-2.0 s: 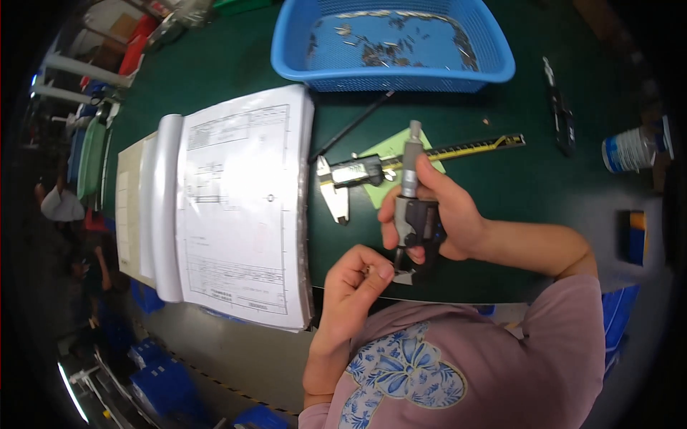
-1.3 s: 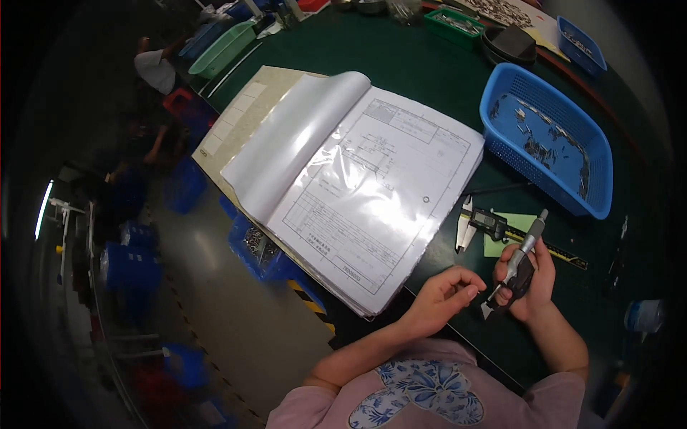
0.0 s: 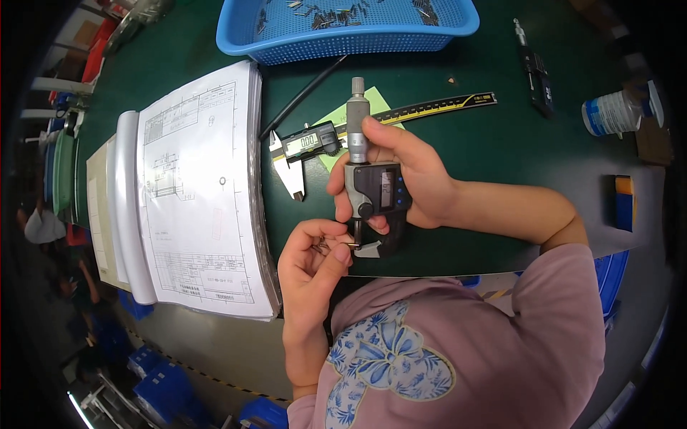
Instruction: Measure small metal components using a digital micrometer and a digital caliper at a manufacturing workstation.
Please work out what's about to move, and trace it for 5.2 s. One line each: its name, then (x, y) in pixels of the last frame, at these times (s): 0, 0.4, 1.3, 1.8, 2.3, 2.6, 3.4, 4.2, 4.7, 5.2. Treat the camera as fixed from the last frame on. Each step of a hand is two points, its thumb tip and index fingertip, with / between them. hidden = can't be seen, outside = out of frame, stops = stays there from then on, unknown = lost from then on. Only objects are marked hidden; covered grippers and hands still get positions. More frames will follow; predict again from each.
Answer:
gray digital micrometer: (369, 180) (375, 183) (360, 247) (378, 222) (355, 164) (358, 166) (351, 165) (348, 170) (359, 194) (359, 197)
bunch of small metal pins: (326, 246) (327, 238) (339, 234) (333, 231) (341, 234) (347, 235) (339, 235) (346, 240) (319, 245) (321, 247)
left hand: (348, 248)/(340, 229) (329, 237)/(333, 232) (308, 229)/(341, 181) (340, 220)/(351, 209) (329, 230)/(338, 224) (336, 232)/(342, 224) (325, 235)/(331, 227) (335, 241)/(337, 234) (295, 245)/(312, 242) (304, 249)/(323, 242)
right hand: (372, 115)/(338, 188) (377, 113)/(339, 186) (363, 230)/(343, 227) (361, 226)/(348, 211) (361, 90)/(322, 166) (359, 89)/(324, 168) (350, 87)/(318, 171) (347, 89)/(317, 178) (339, 236)/(331, 216) (332, 251)/(331, 228)

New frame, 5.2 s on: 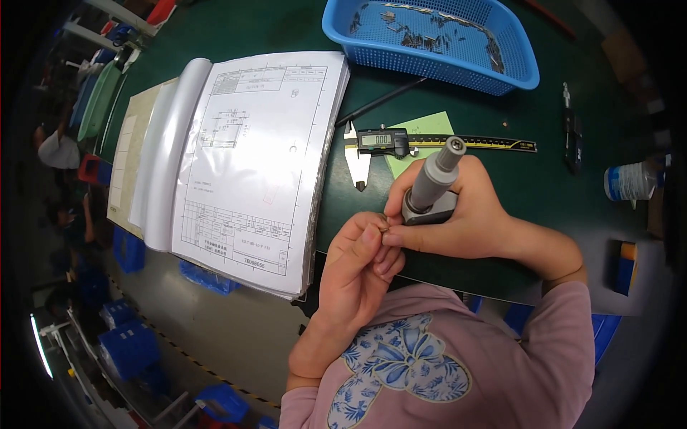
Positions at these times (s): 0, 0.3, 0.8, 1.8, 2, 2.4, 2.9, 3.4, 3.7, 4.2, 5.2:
gray digital micrometer: (429, 193) (443, 194) (444, 195) (453, 196) (456, 204) (452, 209) (450, 205) (450, 194) (437, 185) (435, 179) (456, 153)
bunch of small metal pins: (382, 231) (381, 233) (383, 237) (385, 241) (386, 242) (386, 245) (384, 243) (399, 238) (398, 232) (405, 219) (350, 206)
left hand: (365, 229)/(382, 228) (370, 238)/(374, 233) (377, 241)/(372, 235) (386, 248)/(376, 238) (391, 250)/(377, 237) (392, 252)/(379, 241) (391, 250)/(377, 237) (389, 238)/(388, 226) (394, 235)/(392, 222) (407, 216)/(407, 207) (316, 200)/(359, 164)
right hand: (393, 236)/(398, 214) (398, 231)/(404, 210) (402, 235)/(405, 219) (405, 234)/(411, 212) (406, 237)/(413, 216) (406, 240)/(410, 221) (403, 239)/(407, 220) (411, 233)/(414, 212) (408, 226)/(410, 206) (416, 214)/(417, 196) (413, 194)/(418, 175)

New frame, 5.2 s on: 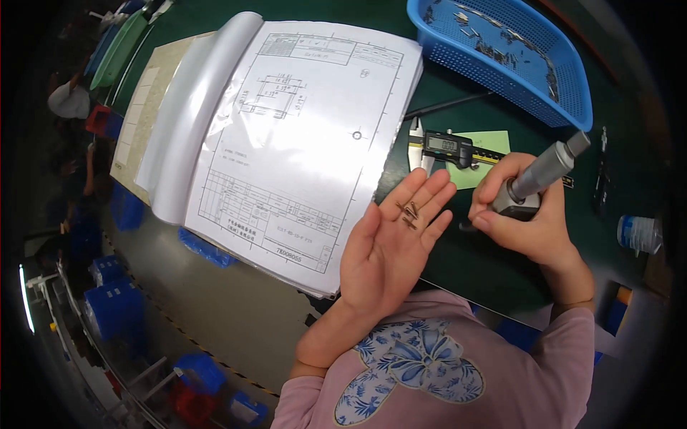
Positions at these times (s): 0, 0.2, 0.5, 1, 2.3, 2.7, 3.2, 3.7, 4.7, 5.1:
gray digital micrometer: (526, 189) (519, 208) (467, 219) (457, 212) (454, 215) (460, 216) (492, 189) (478, 201) (476, 203) (471, 201)
bunch of small metal pins: (409, 213) (393, 218) (437, 28) hidden hidden hidden hidden hidden hidden hidden
bunch of small metal pins: hidden hidden hidden hidden (486, 27) (455, 18) (428, 208) (407, 251) stops
left hand: (378, 201)/(423, 171) (362, 202)/(408, 173) outside/(460, 12) (529, 65)/(532, 59) (496, 20)/(498, 24) (466, 1)/(469, 4) (417, 207)/(419, 194) (431, 251)/(428, 238) (425, 253)/(423, 243) (429, 254)/(426, 247)
right hand: (479, 216)/(486, 199) (476, 235)/(482, 217) (466, 244)/(444, 236) (459, 229)/(433, 229) (454, 222)/(429, 222) (463, 215)/(438, 216) (513, 133)/(473, 182) (496, 152)/(457, 191) (497, 145)/(448, 198) (494, 148)/(447, 192)

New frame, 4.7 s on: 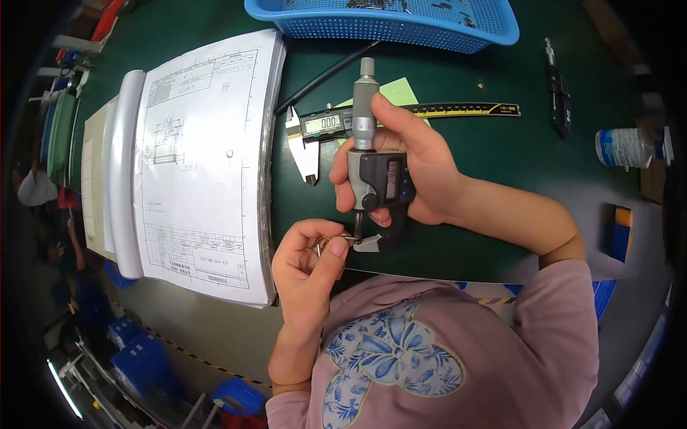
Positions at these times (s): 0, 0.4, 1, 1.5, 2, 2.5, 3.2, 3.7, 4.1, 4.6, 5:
gray digital micrometer: (376, 169) (372, 168) (370, 166) (394, 163) (373, 178) (368, 174) (378, 175) (387, 169) (388, 161) (382, 172) (376, 175)
bunch of small metal pins: (323, 246) (324, 246) (322, 246) (345, 241) (331, 246) (324, 251) (257, 75) (292, 174) (320, 244) stops
left hand: (341, 240)/(338, 230) (345, 240)/(343, 233) (344, 240)/(340, 232) (365, 237)/(367, 225) (361, 246)/(351, 224) (351, 249)/(346, 239) (264, 62)/(273, 41) (302, 216)/(316, 200) (345, 238)/(350, 217) (357, 242)/(351, 225) (355, 243)/(349, 231)
right hand: (383, 92)/(340, 175) (384, 97)/(338, 169) (379, 93)/(337, 171) (402, 99)/(359, 166) (377, 107)/(337, 182) (366, 109)/(336, 193) (381, 114)/(340, 186) (393, 102)/(352, 175) (396, 97)/(350, 162) (389, 106)/(346, 172) (381, 100)/(344, 176)

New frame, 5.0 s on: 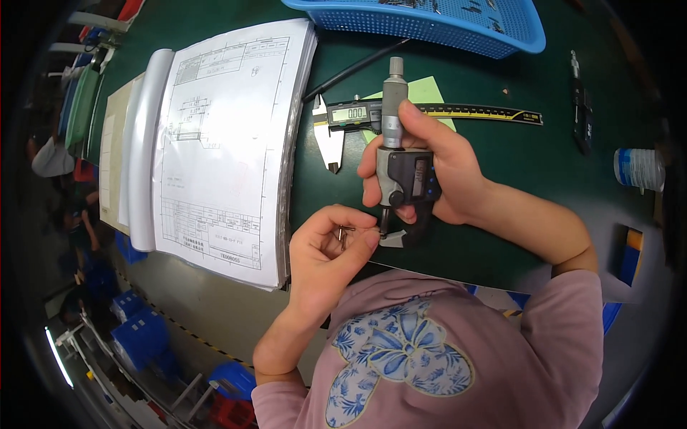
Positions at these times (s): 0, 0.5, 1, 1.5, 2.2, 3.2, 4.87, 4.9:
gray digital micrometer: (400, 168) (401, 165) (400, 166) (400, 168) (410, 153) (413, 154) (406, 166) (404, 168)
left hand: (373, 234)/(369, 221) (368, 228)/(369, 225) (365, 233)/(365, 226) (370, 232)/(369, 234) (332, 102)/(337, 112) (364, 218)/(368, 217) (369, 235)/(368, 231) (368, 236)/(367, 231)
right hand: (410, 96)/(369, 166) (417, 98)/(363, 161) (410, 99)/(367, 170) (412, 102)/(366, 170) (418, 102)/(377, 150) (429, 93)/(378, 151) (420, 96)/(369, 166) (418, 96)/(368, 167)

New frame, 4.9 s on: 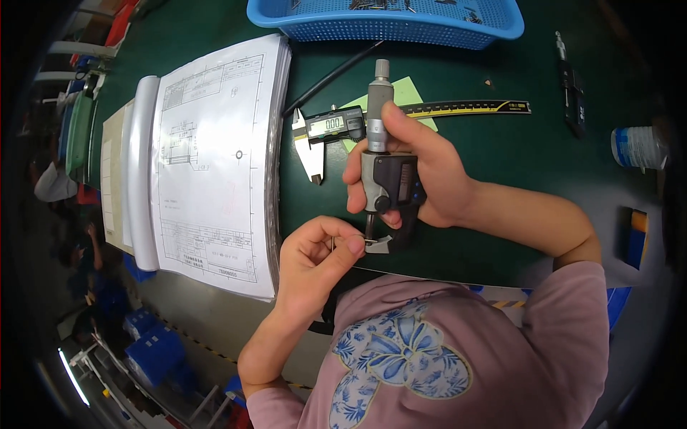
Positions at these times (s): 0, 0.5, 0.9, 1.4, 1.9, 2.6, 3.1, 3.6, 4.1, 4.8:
gray digital micrometer: (385, 172) (381, 171) (385, 169) (401, 170) (409, 160) (409, 158) (569, 59) (561, 51) hidden hidden
bunch of small metal pins: (332, 243) (331, 240) (337, 239) (352, 232) (366, 226) hidden hidden hidden hidden hidden
left hand: (357, 241)/(357, 236) (354, 238)/(355, 237) (359, 238)/(359, 237) (380, 238)/(379, 242) (362, 220)/(360, 221) (353, 223)/(353, 221) (361, 224)/(363, 217) (363, 227)/(373, 220) (363, 228)/(379, 220) (357, 220)/(374, 208)
right hand: (393, 99)/(350, 174) (393, 102)/(347, 174) (389, 103)/(350, 177) (414, 104)/(368, 173) (425, 95)/(378, 160) (444, 109)/(392, 131) (557, 24)/(561, 39) (549, 28)/(548, 30) (550, 33)/(557, 28) (471, 95)/(462, 74)

